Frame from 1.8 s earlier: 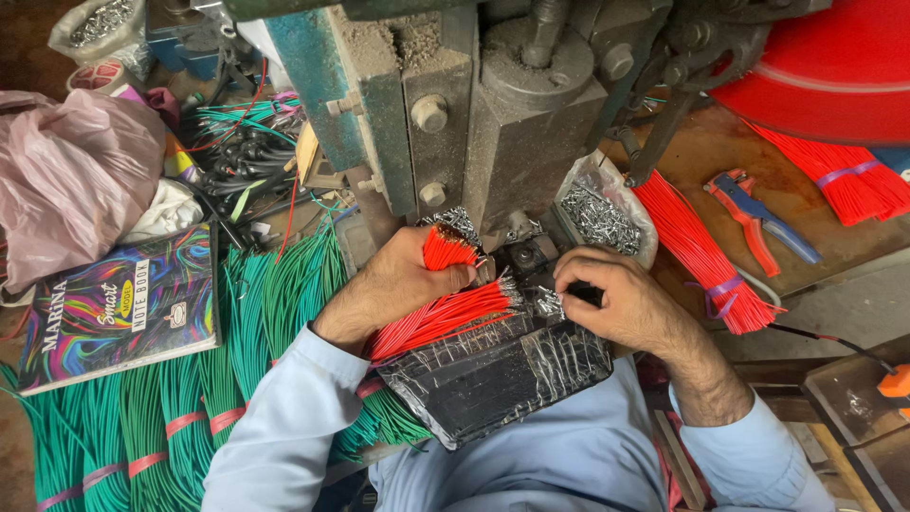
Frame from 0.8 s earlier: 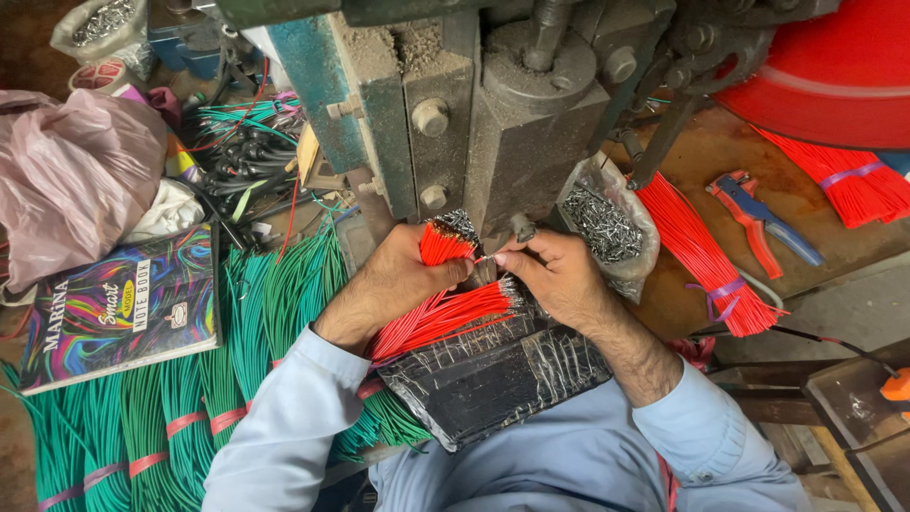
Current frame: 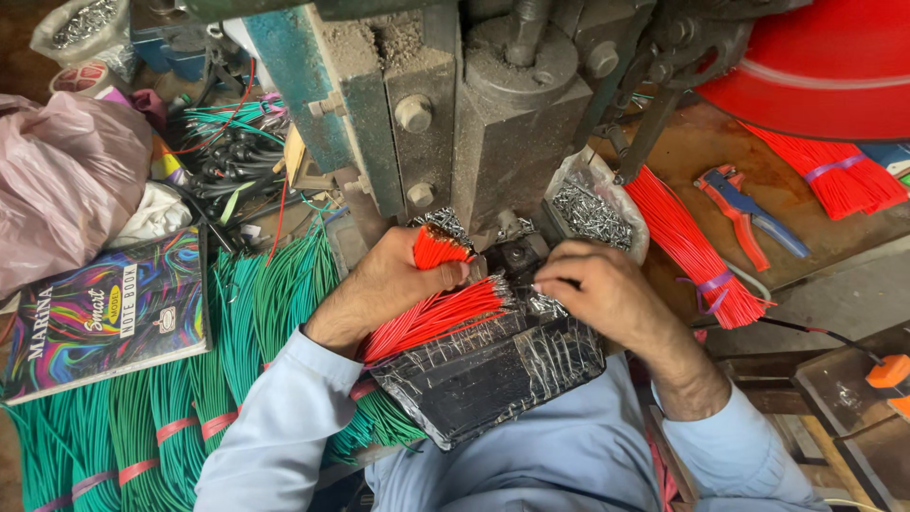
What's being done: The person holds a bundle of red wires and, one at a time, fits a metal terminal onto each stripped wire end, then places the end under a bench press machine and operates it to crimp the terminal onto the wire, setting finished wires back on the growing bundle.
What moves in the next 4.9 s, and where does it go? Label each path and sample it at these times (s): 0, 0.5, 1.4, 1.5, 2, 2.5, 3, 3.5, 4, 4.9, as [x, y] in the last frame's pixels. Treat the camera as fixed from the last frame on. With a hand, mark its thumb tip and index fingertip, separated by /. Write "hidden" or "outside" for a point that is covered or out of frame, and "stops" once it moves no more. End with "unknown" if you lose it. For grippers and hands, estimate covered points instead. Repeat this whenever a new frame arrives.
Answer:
right hand: [541, 287]/[538, 280] [542, 286]/[542, 279] [509, 255]/[502, 246] [506, 251]/[500, 245] [494, 256]/[494, 251] [563, 276]/[553, 267] [555, 291]/[557, 284] [499, 253]/[493, 248] [494, 256]/[490, 252] [549, 294]/[551, 286]

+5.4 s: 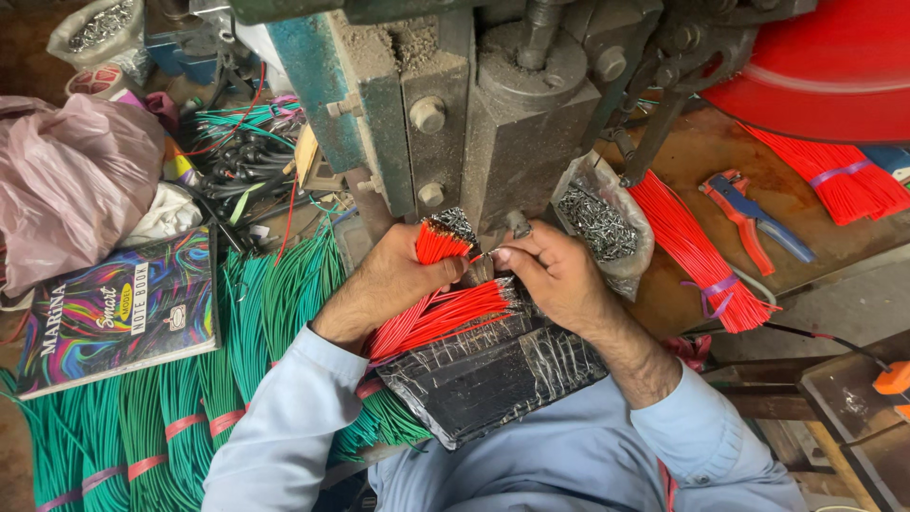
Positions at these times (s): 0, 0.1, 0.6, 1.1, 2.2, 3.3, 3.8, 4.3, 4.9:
small metal terminal: hidden hidden hidden hidden hidden hidden [568, 292] [559, 278] [492, 254]
right hand: [506, 257]/[505, 251] [504, 254]/[498, 250] [497, 260]/[493, 254] [550, 298]/[550, 289] [498, 257]/[496, 255] [547, 298]/[546, 287] [573, 296]/[564, 286] [564, 285]/[563, 277] [516, 254]/[507, 246]

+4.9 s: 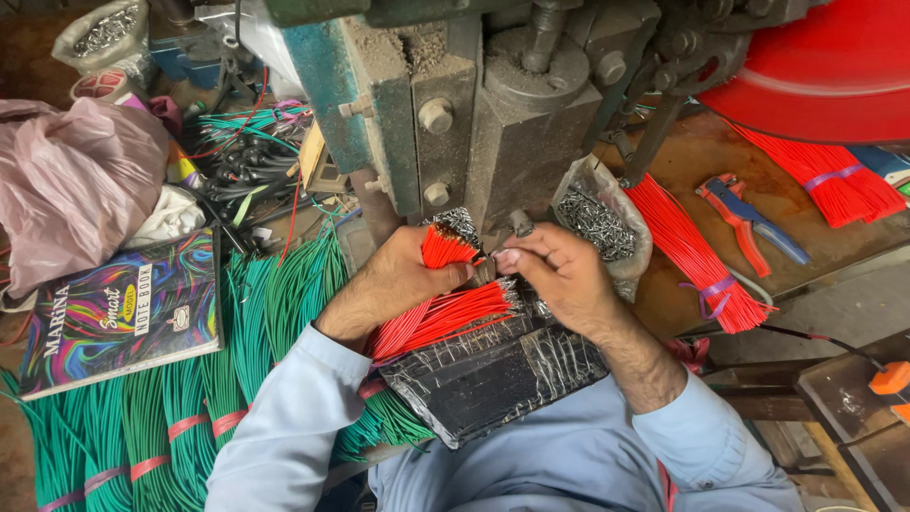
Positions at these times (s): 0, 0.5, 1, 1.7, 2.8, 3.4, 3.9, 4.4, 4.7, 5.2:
small metal terminal: [492, 256] [487, 259] [503, 277] hidden hidden hidden hidden hidden hidden hidden
small metal terminal: hidden hidden hidden hidden hidden hidden hidden [539, 306] [539, 305] [489, 255]
right hand: [516, 256]/[507, 248] [500, 260]/[497, 256] [524, 278]/[514, 270] [531, 254]/[522, 250] [549, 296]/[542, 286] [504, 259]/[504, 255] [497, 261]/[495, 256] [549, 312]/[542, 298] [544, 313]/[542, 299] [508, 260]/[502, 249]

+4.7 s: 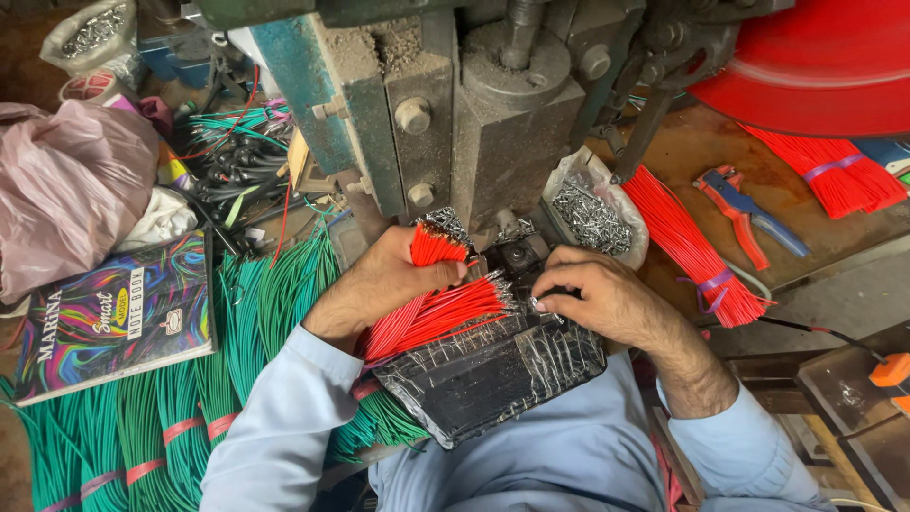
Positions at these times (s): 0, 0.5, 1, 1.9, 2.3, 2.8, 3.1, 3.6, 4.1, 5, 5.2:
small metal terminal: [536, 302] [485, 252] hidden hidden hidden hidden hidden hidden hidden hidden hidden
small metal terminal: hidden hidden hidden [500, 252] [483, 253] [480, 256] hidden hidden hidden hidden hidden
right hand: [541, 309]/[539, 295] [503, 257]/[498, 245] [495, 255]/[489, 251] [516, 255]/[506, 247] [498, 252]/[493, 248] [493, 257]/[489, 254] [492, 260]/[489, 255] [544, 313]/[536, 305] [546, 300]/[539, 281] [497, 257]/[496, 257] [496, 254]/[490, 252]

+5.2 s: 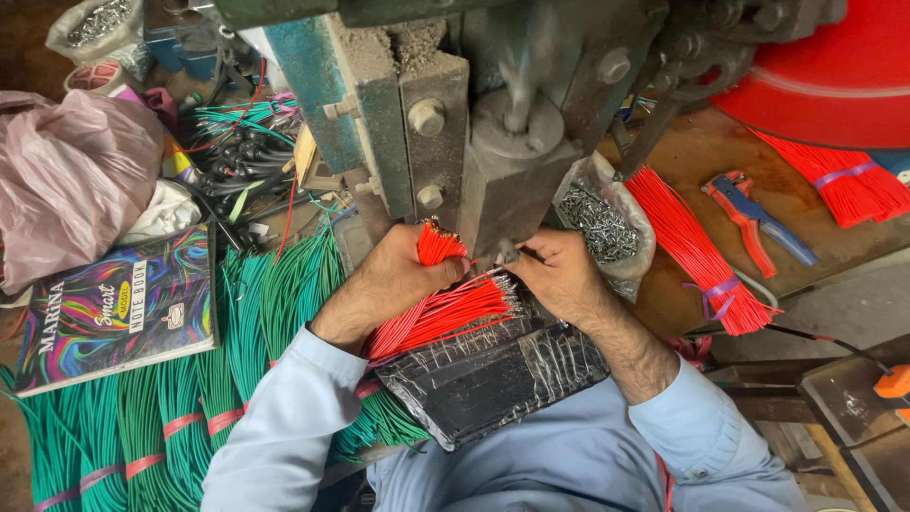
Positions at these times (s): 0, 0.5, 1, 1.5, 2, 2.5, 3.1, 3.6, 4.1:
small metal terminal: hidden hidden [514, 264] [486, 257] [498, 275] hidden hidden hidden hidden
left hand: [461, 268]/[461, 270] [475, 284]/[474, 273] [469, 272]/[467, 267] [461, 265]/[463, 264] [466, 279]/[468, 273] [467, 271]/[465, 267] [458, 267]/[458, 270] [472, 283]/[470, 276] [463, 280]/[465, 273]
right hand: [500, 255]/[495, 252] [569, 314]/[559, 295] [528, 265]/[520, 259] [498, 259]/[496, 255] [521, 281]/[511, 274] [531, 260]/[523, 255] [498, 257]/[492, 252] [582, 229]/[578, 216] [603, 218]/[601, 208]

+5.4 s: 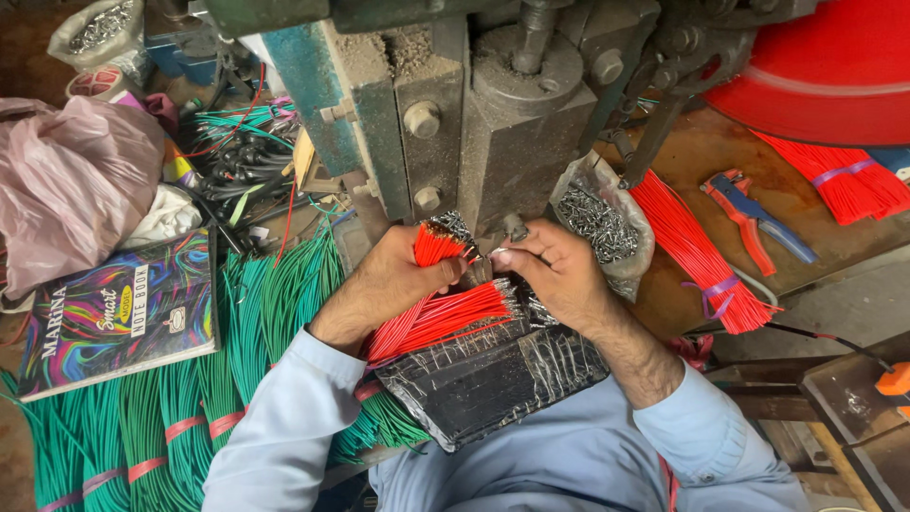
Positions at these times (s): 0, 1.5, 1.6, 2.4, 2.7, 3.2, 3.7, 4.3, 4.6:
small metal terminal: hidden hidden hidden hidden hidden [508, 249] [489, 257] [484, 259] hidden
right hand: [507, 256]/[500, 244] [554, 281]/[551, 272] [554, 282]/[551, 272] [566, 305]/[558, 294] [574, 276]/[570, 259] [534, 253]/[524, 248] [504, 255]/[498, 252] [498, 265]/[493, 257] [541, 292]/[541, 277]

